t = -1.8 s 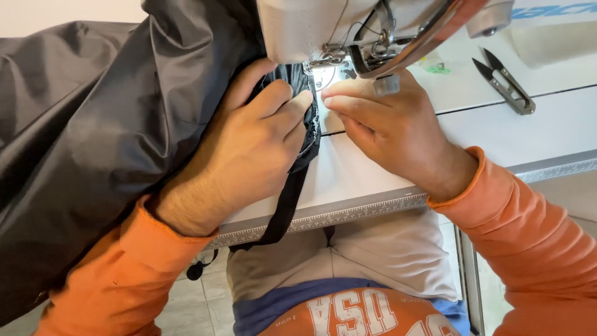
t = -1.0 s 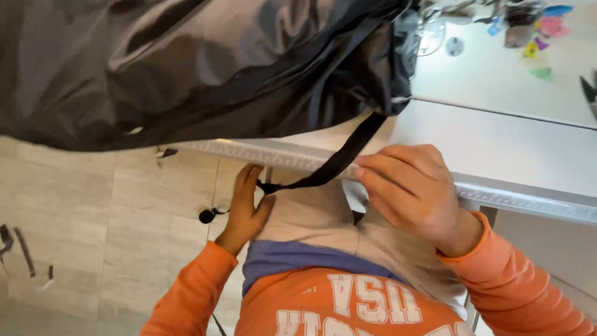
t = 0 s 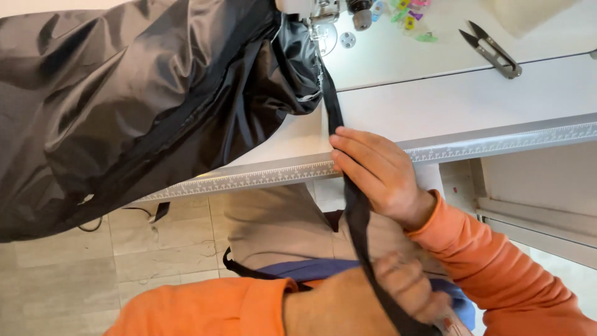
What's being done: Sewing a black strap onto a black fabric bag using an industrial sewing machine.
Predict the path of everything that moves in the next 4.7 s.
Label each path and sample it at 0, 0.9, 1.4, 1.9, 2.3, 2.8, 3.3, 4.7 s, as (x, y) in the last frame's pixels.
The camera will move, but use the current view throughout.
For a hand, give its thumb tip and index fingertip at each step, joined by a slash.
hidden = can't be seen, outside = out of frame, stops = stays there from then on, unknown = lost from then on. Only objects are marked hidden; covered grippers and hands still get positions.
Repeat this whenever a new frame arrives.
black fabric bag: (145, 107) (159, 86) (157, 87) (161, 80) (158, 77) (163, 73) (168, 80) (157, 75)
black strap: (358, 219) (330, 159) (332, 160) (334, 156) (337, 150) (328, 148) (325, 148) (326, 156)
right hand: (331, 165)/(330, 154) (339, 69)/(322, 67) (338, 75)/(320, 67) (337, 77)/(329, 76) (338, 73)/(341, 86) (329, 83)/(328, 86) (353, 65)/(330, 60) (340, 76)/(317, 63)

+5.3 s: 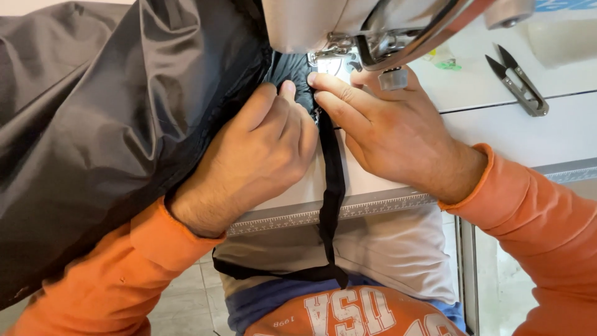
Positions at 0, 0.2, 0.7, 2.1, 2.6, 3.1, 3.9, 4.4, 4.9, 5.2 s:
black fabric bag: (117, 121) (123, 119) (125, 100) (121, 107) (105, 112) (98, 117) (107, 121) (122, 136) outside outside
black strap: (329, 210) (331, 208) (332, 200) (329, 200) (324, 204) (324, 212) (328, 210) (334, 239) (333, 276) (335, 272)
left hand: (295, 97)/(290, 120) (296, 98)/(291, 107) (323, 132)/(296, 99) (304, 111)/(292, 140) (308, 113)/(295, 135) (297, 91)/(299, 106) (301, 101)/(306, 84) (166, 186)/(70, 69) (62, 234)/(49, 225) (103, 276)/(55, 239)
right hand: (354, 112)/(319, 92) (353, 108)/(318, 88) (343, 116)/(326, 105) (355, 114)/(335, 108) (350, 111)/(322, 104) (349, 119)/(323, 99) (358, 108)/(322, 90) (322, 141)/(312, 128) (296, 168)/(278, 150) (304, 190)/(325, 187)

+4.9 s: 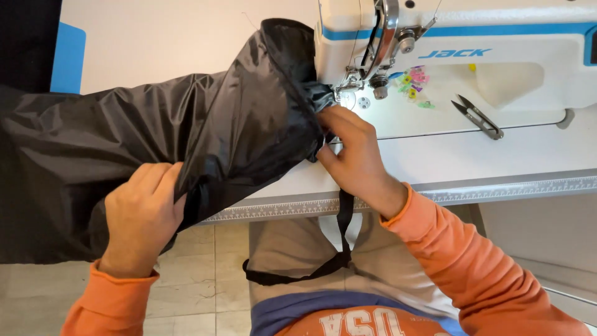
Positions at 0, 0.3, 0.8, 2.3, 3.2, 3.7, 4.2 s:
black fabric bag: (173, 145) (177, 142) (208, 135) (254, 92) (250, 98) (243, 102) (254, 96)
black strap: (345, 215) (347, 216) (357, 210) (360, 178) (360, 186) (361, 200) (363, 198)
left hand: (180, 181)/(180, 169) (201, 202)/(186, 172) (87, 198)/(100, 155) (317, 149)/(318, 140) (337, 139)/(322, 128) (320, 124)/(327, 134) (336, 116)/(340, 139)
right hand: (324, 140)/(315, 128) (328, 153)/(341, 159) (364, 157)/(362, 169) (362, 139)/(353, 131) (362, 139)/(358, 138) (370, 146)/(362, 141) (368, 142)/(355, 129)

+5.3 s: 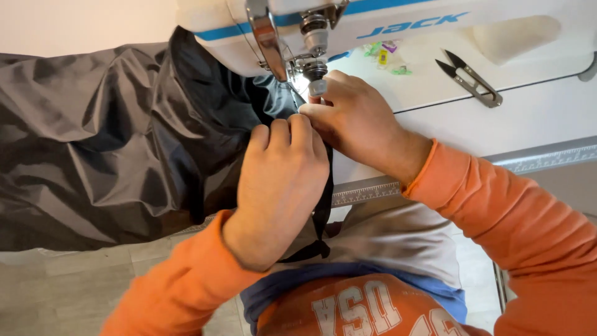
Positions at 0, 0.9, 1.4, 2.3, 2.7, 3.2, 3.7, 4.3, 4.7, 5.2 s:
black fabric bag: (135, 140) (131, 118) (135, 120) (138, 119) (154, 115) (149, 116) (141, 112) (142, 110) (139, 117) (135, 117)
black strap: (323, 210) (319, 185) (309, 183) (316, 179) (321, 182) (310, 183) (297, 185) (303, 182) stops
left hand: (299, 142)/(304, 137) (267, 122)/(281, 108) (258, 111)/(276, 105) (270, 99)/(277, 110) (280, 95)/(282, 106) (280, 95)/(281, 106) (282, 98)/(282, 106) (282, 98)/(273, 114) (280, 112)/(276, 124) (281, 104)/(274, 115)
right hand: (316, 107)/(324, 121) (310, 113)/(304, 109) (307, 112)/(296, 109) (303, 122)/(314, 126) (311, 121)/(310, 123) (307, 119)/(301, 114) (301, 123)/(284, 112) (308, 124)/(304, 126) (317, 112)/(299, 113) (311, 116)/(289, 107)

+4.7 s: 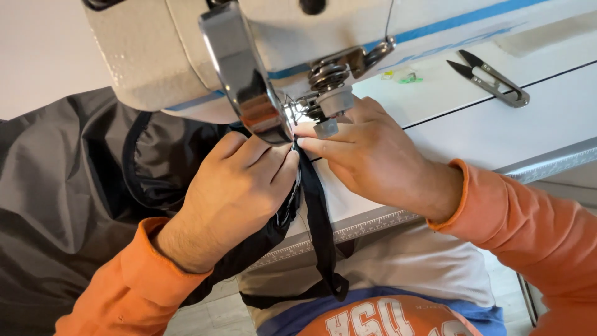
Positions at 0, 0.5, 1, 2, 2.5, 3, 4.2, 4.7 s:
black fabric bag: (112, 191) (109, 191) (111, 194) (116, 200) (104, 226) (109, 216) (154, 206) (154, 206)
black strap: (320, 226) (321, 228) (320, 230) (330, 229) (333, 230) (331, 230) (330, 230) (344, 244)
left hand: (282, 153)/(279, 167) (284, 145)/(276, 158) (284, 155)/(277, 130) (281, 156)/(271, 158) (280, 160)/(264, 175) (283, 160)/(266, 168) outside/(274, 321) unknown
right hand: (324, 142)/(303, 146) (318, 148)/(290, 141) (327, 148)/(297, 147) (319, 139)/(289, 134) (327, 138)/(292, 137) (319, 143)/(289, 137) (322, 154)/(303, 154) (342, 148)/(326, 152)

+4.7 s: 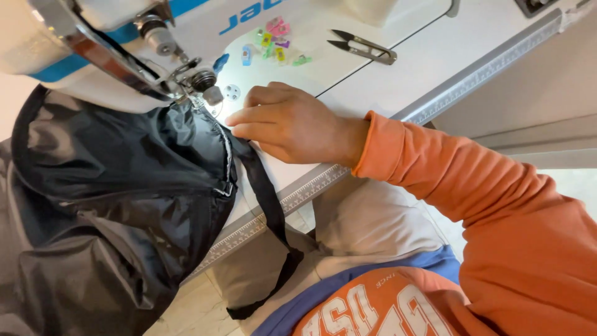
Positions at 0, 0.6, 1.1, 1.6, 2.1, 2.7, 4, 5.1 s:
black fabric bag: (103, 215) (103, 215) (47, 238) (52, 229) (58, 232) (66, 233) (64, 231) (72, 222)
right hand: (246, 127)/(234, 133) (247, 133)/(238, 141) (251, 158)/(244, 156) (249, 171)/(244, 165) (246, 164)/(244, 163) (225, 154)/(231, 161) (225, 156)/(247, 164) (249, 155)/(250, 155)

